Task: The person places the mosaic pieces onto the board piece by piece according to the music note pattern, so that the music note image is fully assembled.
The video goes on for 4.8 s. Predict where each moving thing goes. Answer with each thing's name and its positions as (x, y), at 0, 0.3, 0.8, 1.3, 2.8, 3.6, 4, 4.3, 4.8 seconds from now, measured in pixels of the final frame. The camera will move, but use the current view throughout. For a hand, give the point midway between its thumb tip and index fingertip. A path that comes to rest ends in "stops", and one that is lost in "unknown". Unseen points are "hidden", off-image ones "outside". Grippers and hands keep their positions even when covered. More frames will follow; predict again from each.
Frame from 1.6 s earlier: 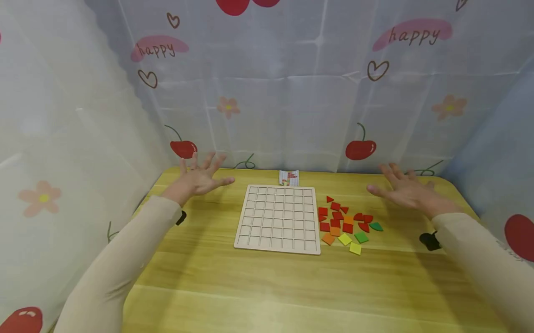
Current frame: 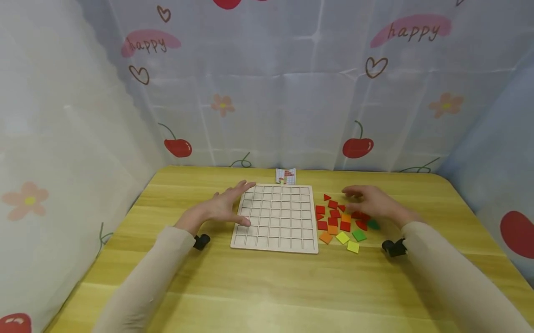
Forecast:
red square tile: (333, 204) (333, 204) (332, 204) (333, 204) (297, 192) (276, 189) stops
left hand: (256, 203) (257, 209) (254, 214) (254, 220) stops
right hand: (345, 199) (339, 201) (333, 202) (334, 204) (298, 194) (278, 190) (278, 190) (278, 190) (288, 184)

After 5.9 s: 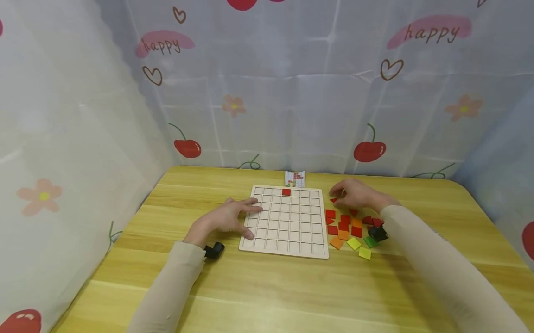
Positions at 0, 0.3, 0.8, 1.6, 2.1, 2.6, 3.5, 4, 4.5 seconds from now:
red triangle tile: (334, 200) (334, 200) (334, 199) (329, 192) (314, 189) (304, 188) (295, 190) stops
right hand: (333, 200) (334, 203) (334, 203) (324, 197) (311, 193) (303, 192) (293, 194) (294, 195) (298, 193)

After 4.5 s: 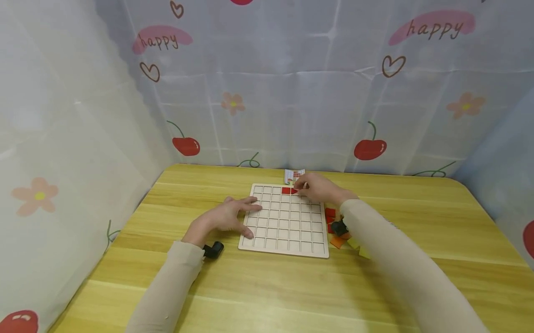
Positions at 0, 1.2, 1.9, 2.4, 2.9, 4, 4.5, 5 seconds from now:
red square tile: (330, 213) (330, 213) (330, 212) (330, 210) (318, 198) (287, 193) (285, 197) (285, 198)
right hand: (298, 191) (326, 208) (332, 213) (330, 210) (318, 199) (289, 195) stops

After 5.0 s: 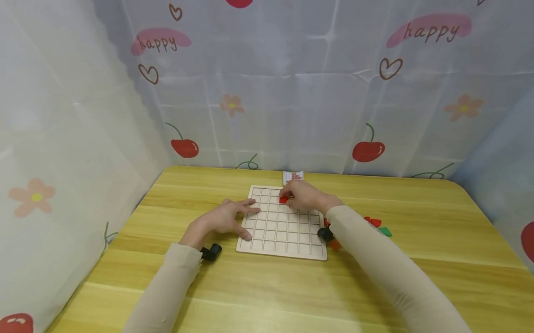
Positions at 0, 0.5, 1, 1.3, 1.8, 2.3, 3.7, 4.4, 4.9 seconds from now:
red triangle tile: (328, 222) (328, 222) (328, 222) (328, 222) (327, 221) (328, 218) (322, 204) (316, 202) (326, 206)
right hand: (286, 200) (291, 197) (306, 205) (315, 211) (326, 220) (328, 218) (322, 206) (316, 204) (328, 207)

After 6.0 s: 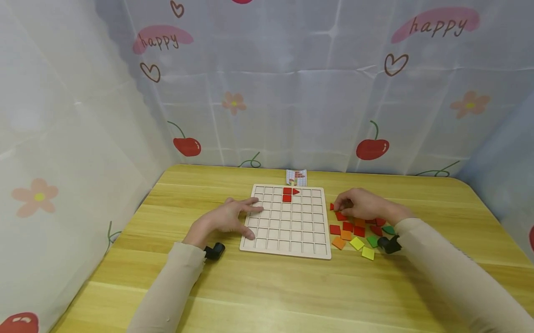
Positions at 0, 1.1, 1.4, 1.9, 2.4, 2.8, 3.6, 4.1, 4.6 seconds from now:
red square tile: (341, 216) (337, 213) (336, 214) (327, 204) (309, 197) (300, 195) (297, 198) stops
right hand: (341, 214) (336, 217) (335, 217) (324, 207) (307, 199) (299, 198) (296, 201) (301, 200) (322, 203)

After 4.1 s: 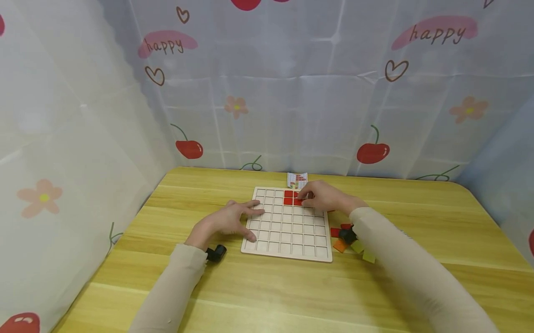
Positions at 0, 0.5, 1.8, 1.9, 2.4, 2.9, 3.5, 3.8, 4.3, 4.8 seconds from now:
red triangle tile: hidden hidden (329, 209) (329, 207) (316, 202) (307, 202) stops
right hand: (302, 202) (323, 205) (332, 209) (331, 208) (318, 204) (308, 203) (308, 203) (308, 203) (318, 204) (331, 215)

